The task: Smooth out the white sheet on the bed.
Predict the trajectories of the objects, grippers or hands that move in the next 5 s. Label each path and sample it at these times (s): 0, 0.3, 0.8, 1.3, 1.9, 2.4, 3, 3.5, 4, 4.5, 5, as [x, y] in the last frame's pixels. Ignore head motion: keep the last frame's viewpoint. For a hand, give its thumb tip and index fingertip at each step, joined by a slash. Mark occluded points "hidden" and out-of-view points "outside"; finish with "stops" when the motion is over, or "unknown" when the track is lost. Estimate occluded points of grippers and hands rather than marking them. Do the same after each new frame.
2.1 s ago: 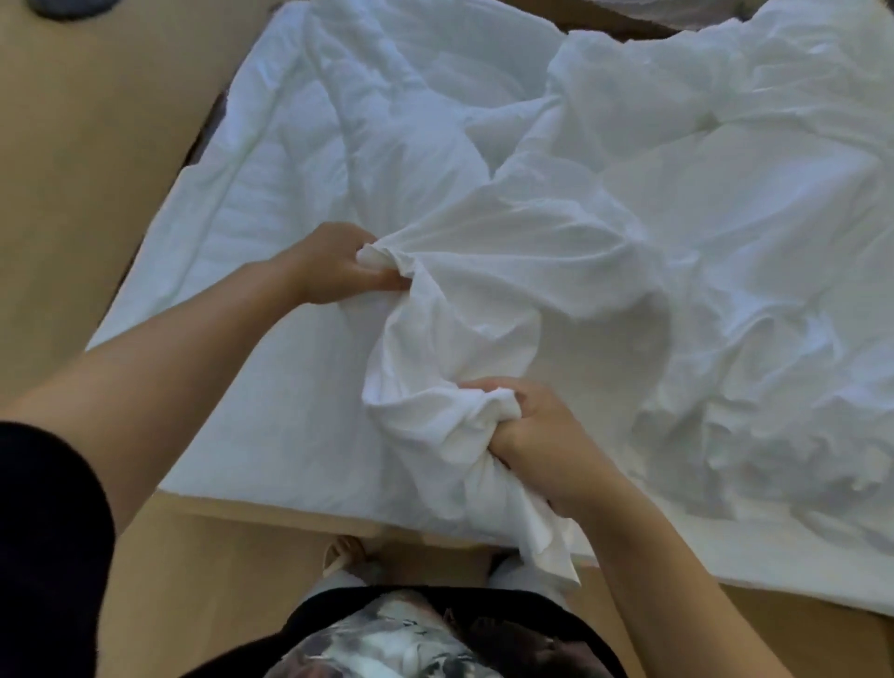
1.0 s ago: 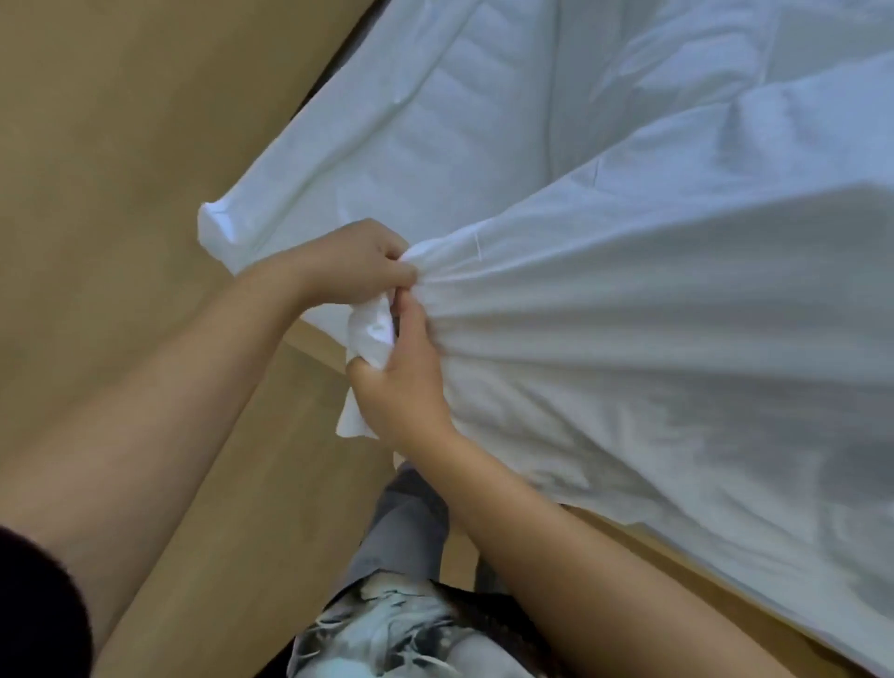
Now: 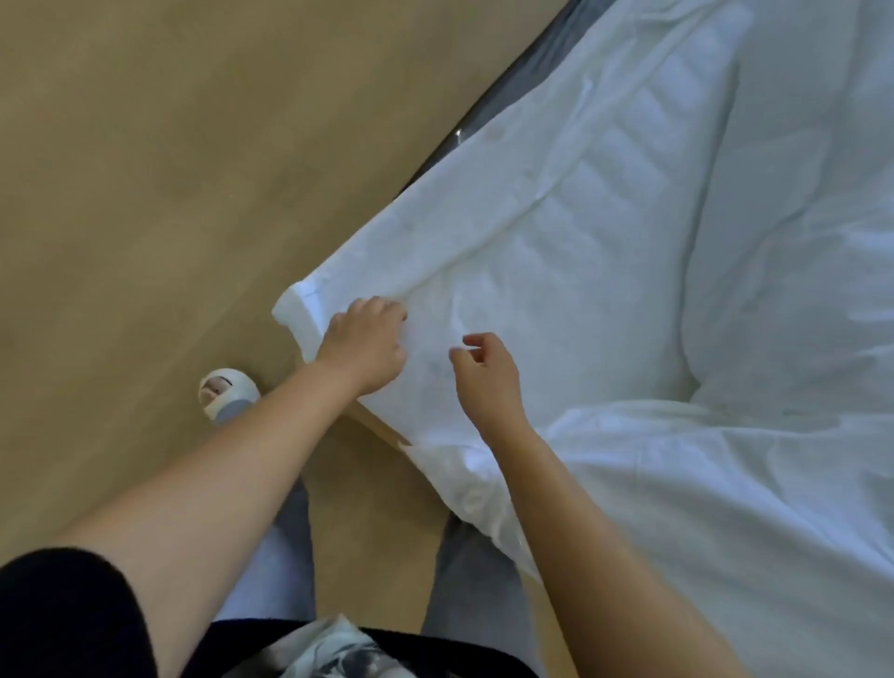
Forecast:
white padded duvet: [803, 238] [803, 238] [803, 238] [803, 238] [803, 238] [803, 238] [803, 238] outside outside outside outside
white flat bed sheet: [559, 252] [542, 225] [562, 177] [622, 199] [629, 88] [670, 116] [659, 7] outside stops
left hand: [400, 336]/[402, 307] [335, 287]/[352, 281] [371, 51]/[378, 58] outside outside outside outside outside outside outside outside
right hand: [456, 347]/[458, 336] [391, 192]/[434, 222] [386, 128]/[375, 148] outside outside outside outside outside outside outside outside

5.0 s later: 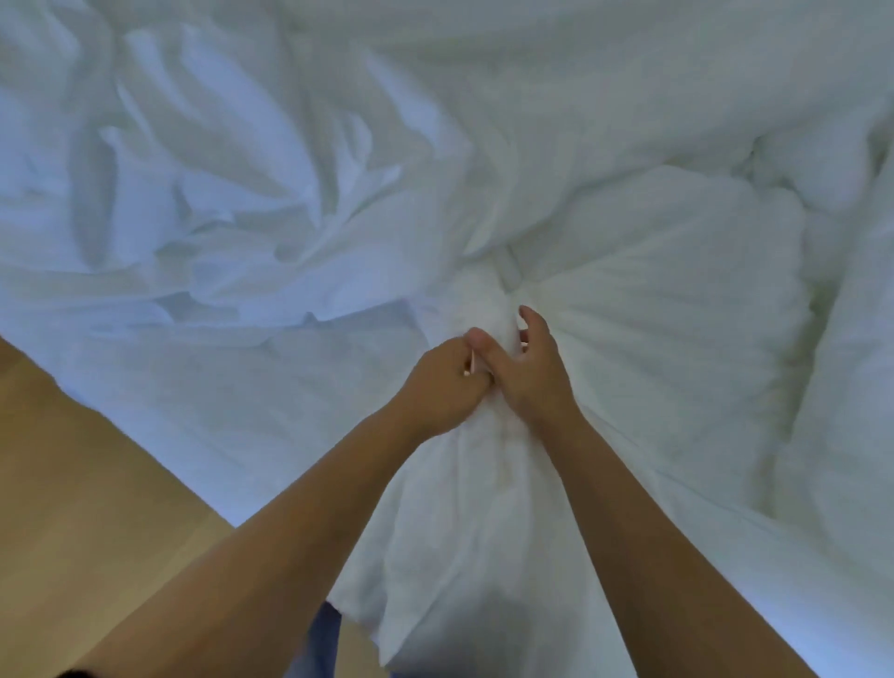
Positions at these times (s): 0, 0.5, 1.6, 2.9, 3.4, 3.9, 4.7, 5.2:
white duvet cover: [349, 133] [349, 133] outside outside outside outside outside outside
white padded duvet: [684, 377] [602, 333] outside outside outside outside outside outside
left hand: [488, 366]/[492, 370] [376, 201]/[403, 140] [442, 186]/[407, 100] outside/[394, 5] outside outside [442, 173]/outside outside
right hand: [468, 324]/[515, 304] [432, 185]/[440, 209] [576, 65]/[454, 122] outside [334, 79]/[376, 104] unknown

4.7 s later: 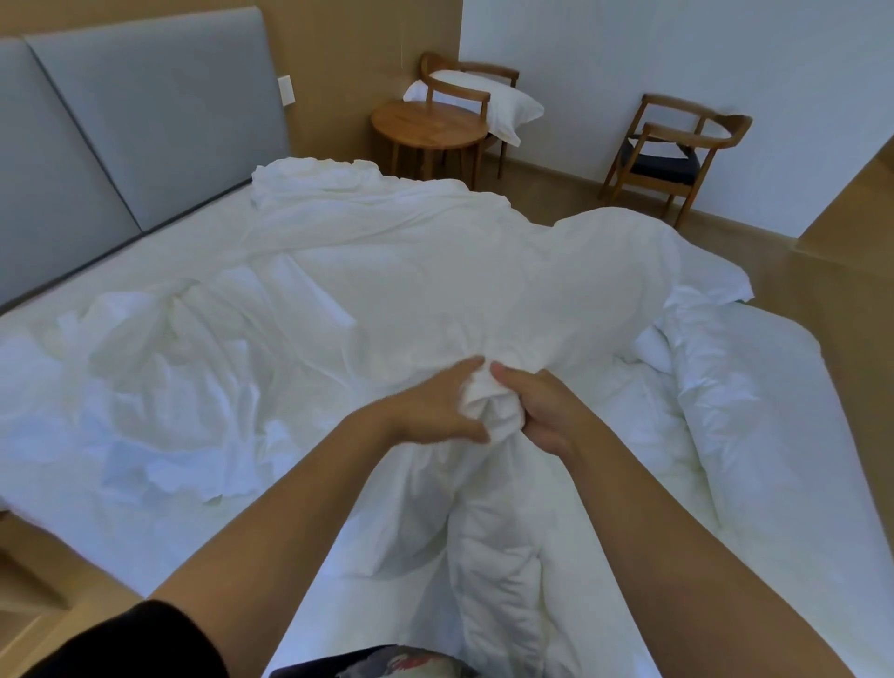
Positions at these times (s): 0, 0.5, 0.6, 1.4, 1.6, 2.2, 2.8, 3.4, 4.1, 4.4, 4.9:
white duvet cover: [398, 315] [379, 288] [405, 256] [380, 274] [396, 275] [411, 280] [373, 281] [373, 301] [364, 301] [367, 296] [372, 287]
white padded duvet: [664, 461] [660, 448] [656, 446] [634, 422] [640, 437] [656, 425] [631, 434] [634, 436] [628, 432] [621, 424] [623, 417]
left hand: [487, 424]/[489, 366] [453, 272]/[436, 294] [431, 268]/[410, 296] [443, 290]/[445, 315] [400, 258]/[396, 282] [459, 283]/[424, 271] [395, 313]/[401, 319] [449, 397]/[437, 401] [461, 367]/[429, 341] [433, 321]/[430, 345] [431, 310]/[415, 327]
right hand: [486, 368]/[476, 373] [506, 369]/[488, 360] [506, 355]/[488, 353] [431, 353]/[431, 341] [432, 361]/[435, 362] [535, 268]/[521, 269] [439, 405]/[440, 388] [456, 356]/[442, 379] [481, 329]/[459, 338] [448, 372]/[445, 384] [444, 423]/[442, 412]

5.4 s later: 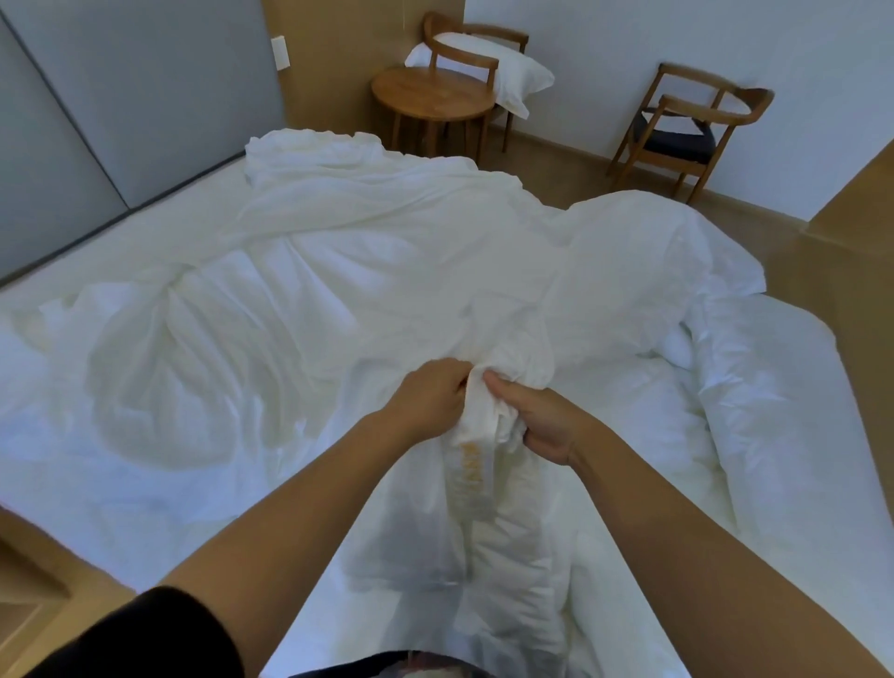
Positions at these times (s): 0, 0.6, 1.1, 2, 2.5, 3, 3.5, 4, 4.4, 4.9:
white duvet cover: [384, 301] [388, 302] [389, 303] [395, 301] [398, 310] [407, 333] [443, 332] [468, 364] [518, 324] [464, 281]
white padded duvet: [670, 454] [677, 449] [672, 457] [679, 470] [684, 491] [691, 535] [696, 563] [709, 576] [748, 502] [694, 451]
left hand: [472, 378]/[473, 389] [511, 325]/[510, 341] [466, 342]/[459, 373] [494, 321]/[487, 353] [493, 375]/[476, 386] [565, 470]/[538, 458] [491, 473]/[491, 471] [535, 537]/[536, 530] [575, 419]/[573, 417] [519, 391]/[522, 378]
right hand: [479, 372]/[460, 380] [461, 475]/[454, 455] [475, 422]/[470, 410] [479, 416]/[475, 401] [510, 452]/[503, 436] [482, 494]/[474, 482] [477, 538]/[486, 519] [605, 590]/[608, 587] [581, 432]/[576, 376] [525, 405]/[499, 388]

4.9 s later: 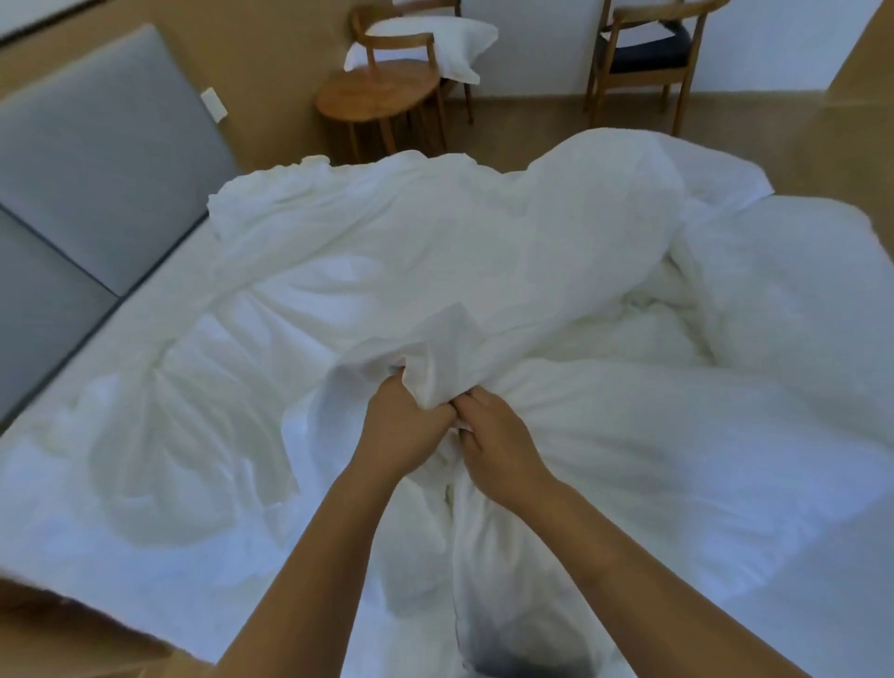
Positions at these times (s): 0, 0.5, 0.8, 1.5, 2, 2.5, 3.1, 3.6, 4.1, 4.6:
white duvet cover: [363, 308] [339, 309] [338, 316] [331, 326] [335, 326] [342, 327] [343, 324] [343, 322] [344, 329] [341, 332]
white padded duvet: [650, 426] [634, 433] [644, 434] [644, 443] [652, 453] [653, 455] [655, 464] stops
left hand: [449, 406]/[451, 390] [455, 389]/[477, 390] [444, 402]/[466, 397] [451, 401]/[447, 428] [467, 386]/[485, 387] [449, 404]/[449, 425] [477, 414]/[474, 405] [485, 450]/[472, 416] [489, 456]/[477, 434] [450, 434]/[450, 445]
right hand: [459, 418]/[437, 404] [422, 425]/[418, 391] [451, 413]/[446, 407] [481, 388]/[483, 374] [478, 400]/[458, 408] [514, 399]/[489, 393] [525, 402]/[491, 404] [526, 399]/[484, 395] [487, 441]/[476, 425] [489, 448]/[477, 421]

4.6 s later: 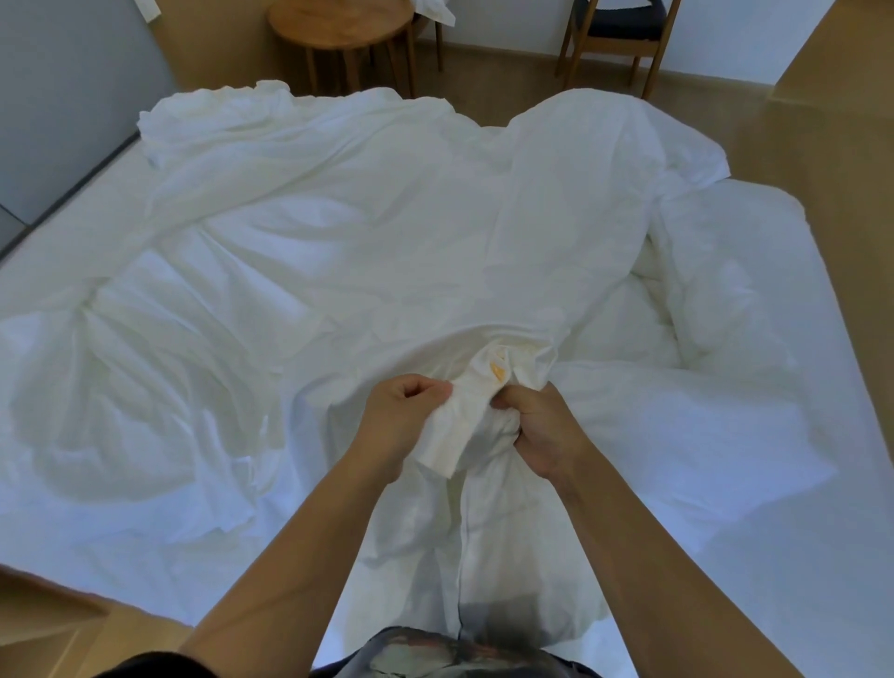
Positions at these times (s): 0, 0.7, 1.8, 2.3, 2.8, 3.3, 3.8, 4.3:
white duvet cover: [335, 273] [338, 269] [353, 276] [356, 276] [412, 202] [364, 272] [309, 305] [385, 344]
white padded duvet: [643, 412] [645, 419] [662, 442] [668, 433] [702, 341] [673, 403] [665, 427] [728, 464]
left hand: [447, 384]/[448, 395] [473, 421]/[461, 433] [517, 411]/[508, 405] [522, 393]/[523, 393] outside/[348, 25] [358, 200]/[386, 188] [342, 317]/[373, 310] [603, 504]/[569, 522]
right hand: [486, 399]/[475, 372] [480, 403]/[466, 384] [509, 406]/[495, 397] [517, 383]/[505, 379] [597, 244]/[565, 237] [529, 340]/[494, 335] [462, 464]/[491, 473] [566, 459]/[524, 470]

